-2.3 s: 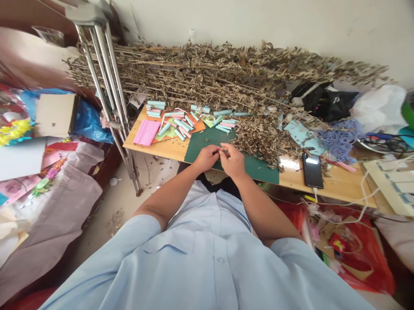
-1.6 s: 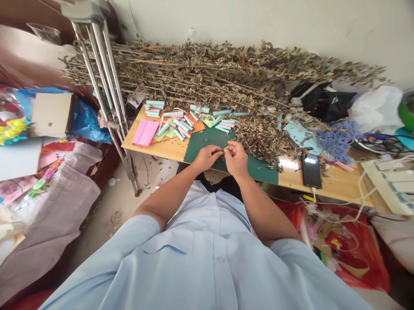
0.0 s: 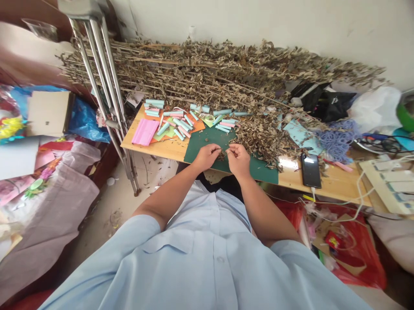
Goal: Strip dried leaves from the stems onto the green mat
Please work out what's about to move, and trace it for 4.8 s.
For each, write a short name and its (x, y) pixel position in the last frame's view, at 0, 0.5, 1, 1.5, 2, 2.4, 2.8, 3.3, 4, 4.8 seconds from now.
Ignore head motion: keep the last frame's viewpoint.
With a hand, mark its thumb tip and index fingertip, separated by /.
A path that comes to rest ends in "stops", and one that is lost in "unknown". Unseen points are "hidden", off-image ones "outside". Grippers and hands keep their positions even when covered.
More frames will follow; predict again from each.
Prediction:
small dried leafy sprig: (223, 152) (221, 153) (214, 151) (215, 152) (219, 153) (220, 153) (222, 153) (221, 152) (222, 152) (221, 155)
left hand: (220, 150)/(221, 153) (220, 147)/(220, 150) (214, 140)/(215, 140) (217, 146)/(219, 146) (220, 152)/(219, 150) (219, 153)/(220, 152) (223, 152)/(222, 152) (220, 153)/(221, 155) stops
right hand: (228, 150)/(229, 146) (228, 152)/(225, 149) (217, 155)/(214, 153) (219, 153)/(216, 152) (223, 151)/(222, 151) (223, 151)/(224, 147) (224, 152)/(226, 147) (224, 153)/(224, 147) (224, 152)/(225, 146) (224, 167)/(223, 164)

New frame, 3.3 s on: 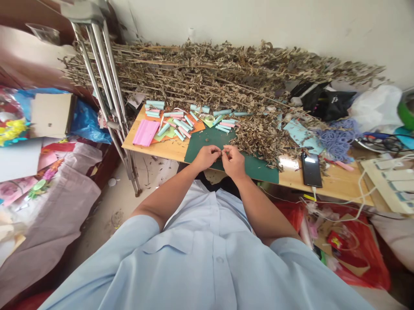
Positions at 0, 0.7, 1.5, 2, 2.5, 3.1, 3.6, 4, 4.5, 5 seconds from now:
right hand: (224, 153)/(224, 147) (224, 152)/(225, 146) (225, 167)/(223, 164) (224, 154)/(223, 147) (225, 152)/(225, 145) (230, 155)/(231, 148) (228, 154)/(229, 149) (222, 153)/(220, 149) (221, 153)/(221, 153) (220, 153)/(221, 153)

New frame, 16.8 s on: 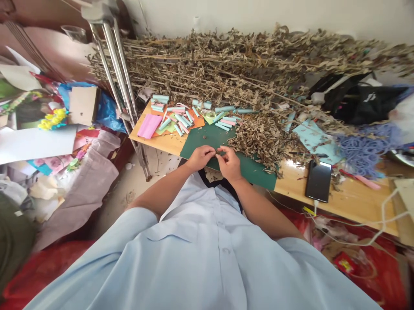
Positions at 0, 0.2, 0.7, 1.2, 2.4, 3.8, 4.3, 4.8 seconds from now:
right hand: (219, 155)/(220, 148) (220, 155)/(219, 148) (215, 166)/(212, 162) (216, 158)/(218, 153) (216, 156)/(215, 153) (216, 155)/(213, 152) (216, 155)/(214, 150) (221, 151)/(219, 149)

